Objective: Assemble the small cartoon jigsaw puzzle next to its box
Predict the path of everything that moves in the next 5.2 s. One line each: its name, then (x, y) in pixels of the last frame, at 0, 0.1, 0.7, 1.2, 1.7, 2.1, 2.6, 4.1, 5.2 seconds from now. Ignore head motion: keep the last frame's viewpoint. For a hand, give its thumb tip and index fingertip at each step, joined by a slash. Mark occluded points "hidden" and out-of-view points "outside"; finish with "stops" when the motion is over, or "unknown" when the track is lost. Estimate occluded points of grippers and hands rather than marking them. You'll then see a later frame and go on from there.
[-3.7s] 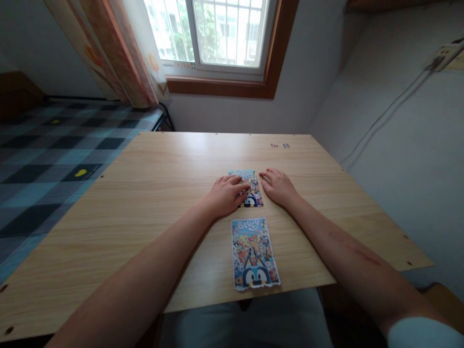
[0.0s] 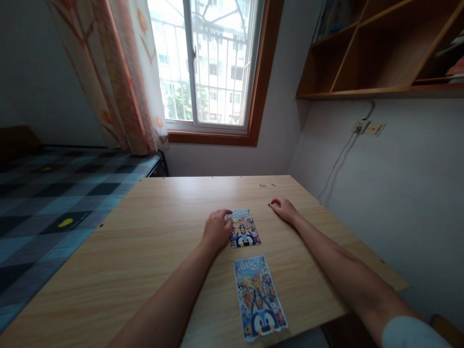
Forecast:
small jigsaw piece: (270, 205) (266, 207) (246, 226) (247, 228) hidden hidden hidden hidden hidden
small jigsaw piece: (273, 186) (273, 186) (273, 186) (273, 186) (273, 186) (273, 186) (273, 184) (278, 199) (242, 218)
left hand: (229, 219)/(233, 214) (232, 221)/(235, 216) (243, 235)/(243, 220) (244, 235)/(244, 221) (245, 232)/(248, 232) (244, 232)/(248, 231) (237, 218)/(238, 214) (233, 213)/(234, 211) (237, 220)/(238, 219)
right hand: (271, 206)/(271, 206) (267, 207)/(267, 207) (249, 229)/(247, 230) (249, 229)/(247, 231) (265, 211)/(260, 209) (261, 207)/(262, 197) (272, 187)/(273, 184) (277, 200)/(276, 199) (247, 219)/(245, 220)

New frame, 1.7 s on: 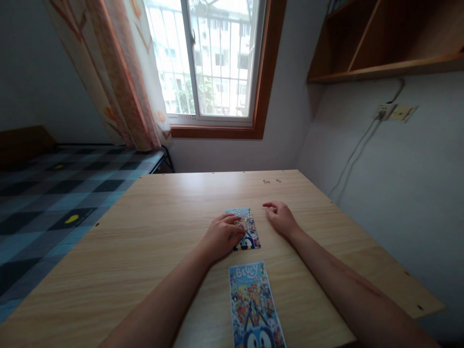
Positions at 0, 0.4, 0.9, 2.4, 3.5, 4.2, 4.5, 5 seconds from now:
small jigsaw piece: (278, 181) (278, 181) (278, 180) (282, 196) (239, 220) (233, 223) (236, 227) (236, 231)
left hand: (242, 235)/(247, 234) (242, 234)/(247, 233) (234, 220)/(236, 215) (230, 213)/(232, 211) (234, 222)/(236, 221) (231, 222)/(232, 226) (232, 223)/(231, 231) (232, 228)/(229, 235)
right hand: (267, 210)/(262, 208) (264, 205)/(265, 194) (277, 183)/(278, 179) (281, 198)/(280, 197) (245, 221)/(243, 222) (247, 220)/(243, 220) (243, 229)/(239, 231) (243, 231)/(239, 234)

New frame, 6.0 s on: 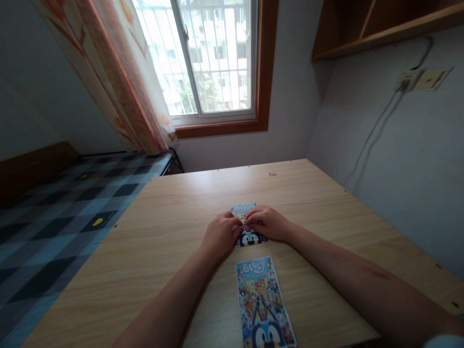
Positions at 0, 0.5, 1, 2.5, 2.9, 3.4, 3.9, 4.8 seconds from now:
left hand: (241, 226)/(243, 227) (238, 224)/(238, 214) (239, 224)/(242, 221) (242, 225)/(238, 210) (245, 226)/(241, 211) (244, 222)/(239, 207) (231, 215)/(228, 203) (230, 216)/(229, 204)
right hand: (248, 226)/(245, 228) (249, 227)/(244, 229) (250, 227)/(244, 231) (257, 211)/(253, 199) (252, 219)/(250, 205) (254, 213)/(253, 199) (271, 189)/(278, 180) (281, 179)/(282, 180)

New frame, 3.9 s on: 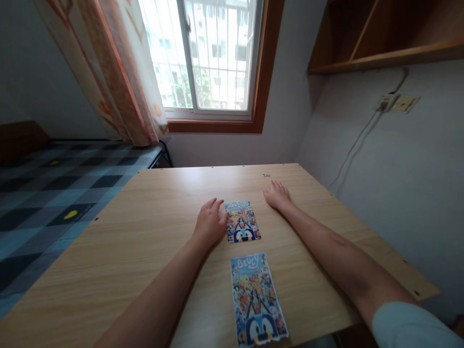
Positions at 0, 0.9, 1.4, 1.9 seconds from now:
small jigsaw piece: (268, 176) (274, 181) (274, 185) (242, 197)
right hand: (265, 190)/(271, 181) (275, 181)/(275, 182) (273, 186)/(273, 186) (242, 197)/(243, 197)

